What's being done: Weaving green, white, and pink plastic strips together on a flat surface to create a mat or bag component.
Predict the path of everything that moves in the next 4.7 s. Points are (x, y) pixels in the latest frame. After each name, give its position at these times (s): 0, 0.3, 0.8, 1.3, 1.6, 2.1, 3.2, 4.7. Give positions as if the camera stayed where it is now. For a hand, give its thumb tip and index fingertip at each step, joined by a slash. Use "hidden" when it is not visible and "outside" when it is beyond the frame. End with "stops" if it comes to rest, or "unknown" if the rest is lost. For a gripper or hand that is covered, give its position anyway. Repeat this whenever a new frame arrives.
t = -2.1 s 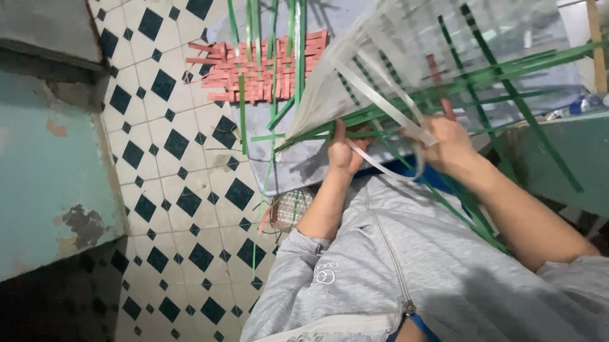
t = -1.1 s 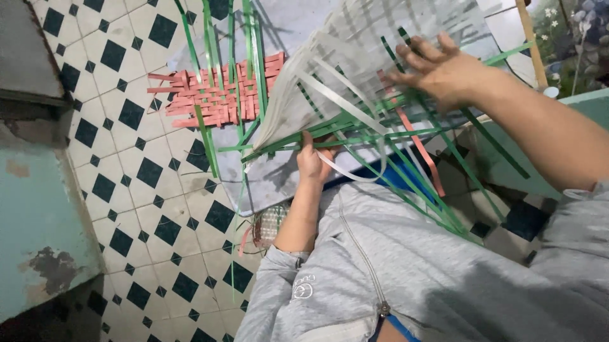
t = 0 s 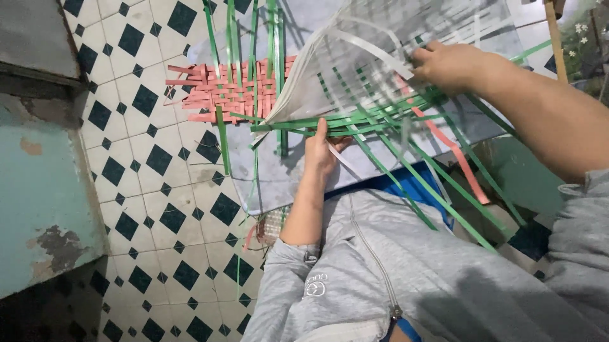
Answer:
left hand: (323, 119)/(336, 129) (326, 127)/(325, 133) (375, 102)/(381, 90) (388, 128)/(389, 95) stops
right hand: (451, 75)/(422, 78) (452, 82)/(405, 73) (448, 84)/(403, 73) (451, 83)/(401, 72) (456, 90)/(401, 73) (469, 101)/(426, 58) (468, 90)/(441, 60) (454, 111)/(438, 58)

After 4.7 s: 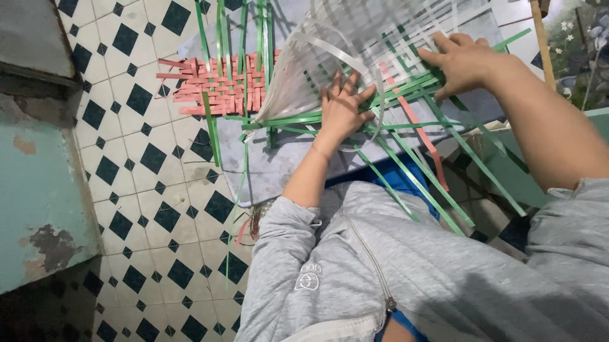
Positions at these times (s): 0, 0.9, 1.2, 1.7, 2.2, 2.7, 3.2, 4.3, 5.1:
left hand: (374, 115)/(374, 88) (373, 116)/(374, 89) (373, 117)/(373, 87) (395, 100)/(371, 90) (398, 109)/(399, 70) (401, 103)/(398, 68) (389, 106)/(395, 79) (366, 91)/(369, 68) (361, 120)/(355, 83)
right hand: (436, 102)/(420, 50) (442, 98)/(420, 52) (440, 105)/(419, 52) (434, 90)/(420, 56) (436, 91)/(421, 59) (432, 81)/(399, 51) (435, 87)/(394, 55) (391, 112)/(375, 60) (388, 115)/(373, 64)

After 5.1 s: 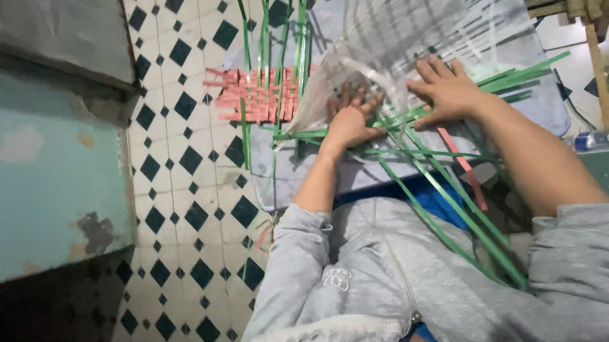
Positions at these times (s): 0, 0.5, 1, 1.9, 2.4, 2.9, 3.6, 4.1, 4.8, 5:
white and green woven strip panel: (409, 66) (401, 66) (401, 61) (397, 65) (401, 60) (397, 58) (395, 61) (395, 61) (401, 71) (403, 69)
left hand: (385, 130)/(382, 93) (386, 134)/(381, 94) (380, 110)/(385, 89) (370, 137)/(379, 109) (371, 131)/(378, 109) (375, 136)/(377, 107) (375, 134)/(376, 108) (383, 133)/(379, 108) (383, 109)/(387, 86) (368, 118)/(373, 100)
right hand: (414, 128)/(403, 76) (414, 130)/(404, 82) (415, 131)/(397, 81) (416, 131)/(404, 84) (415, 133)/(399, 84) (415, 131)/(403, 83) (422, 132)/(402, 87) (420, 128)/(399, 87) (429, 128)/(400, 83) (428, 127)/(400, 83)

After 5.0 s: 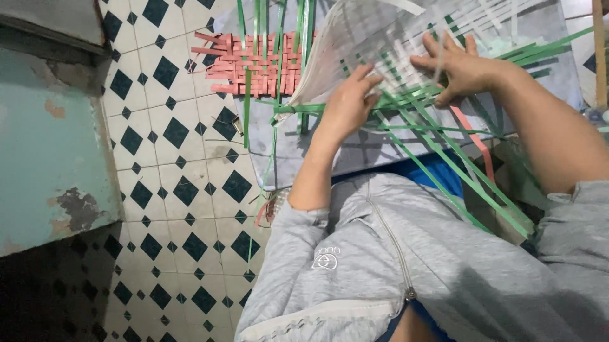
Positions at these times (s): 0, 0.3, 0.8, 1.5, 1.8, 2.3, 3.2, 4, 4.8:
long green plastic strip: (385, 127) (385, 127) (385, 127) (385, 127) (385, 127) (381, 129) (380, 132) (379, 138) (378, 145)
left hand: (377, 97)/(382, 77) (350, 136)/(353, 121) (358, 155)/(358, 144) (359, 127)/(362, 124) (352, 127)/(354, 126) (376, 134)/(374, 130) (376, 133)/(372, 129) (371, 137)/(367, 135) (377, 147)/(373, 141)

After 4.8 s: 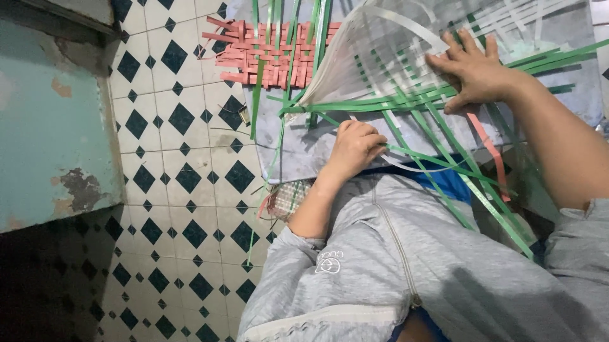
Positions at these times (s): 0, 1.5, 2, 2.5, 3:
long green plastic strip: (388, 146) (398, 124) (399, 132) hidden hidden
left hand: (386, 148)/(384, 142) (386, 123)/(384, 122) (408, 136)/(397, 125) (410, 121)/(414, 100) (406, 121)/(421, 89)
right hand: (444, 113)/(426, 54) (443, 113)/(427, 54) (442, 116)/(426, 55) (441, 114)/(427, 59) (445, 113)/(436, 70)

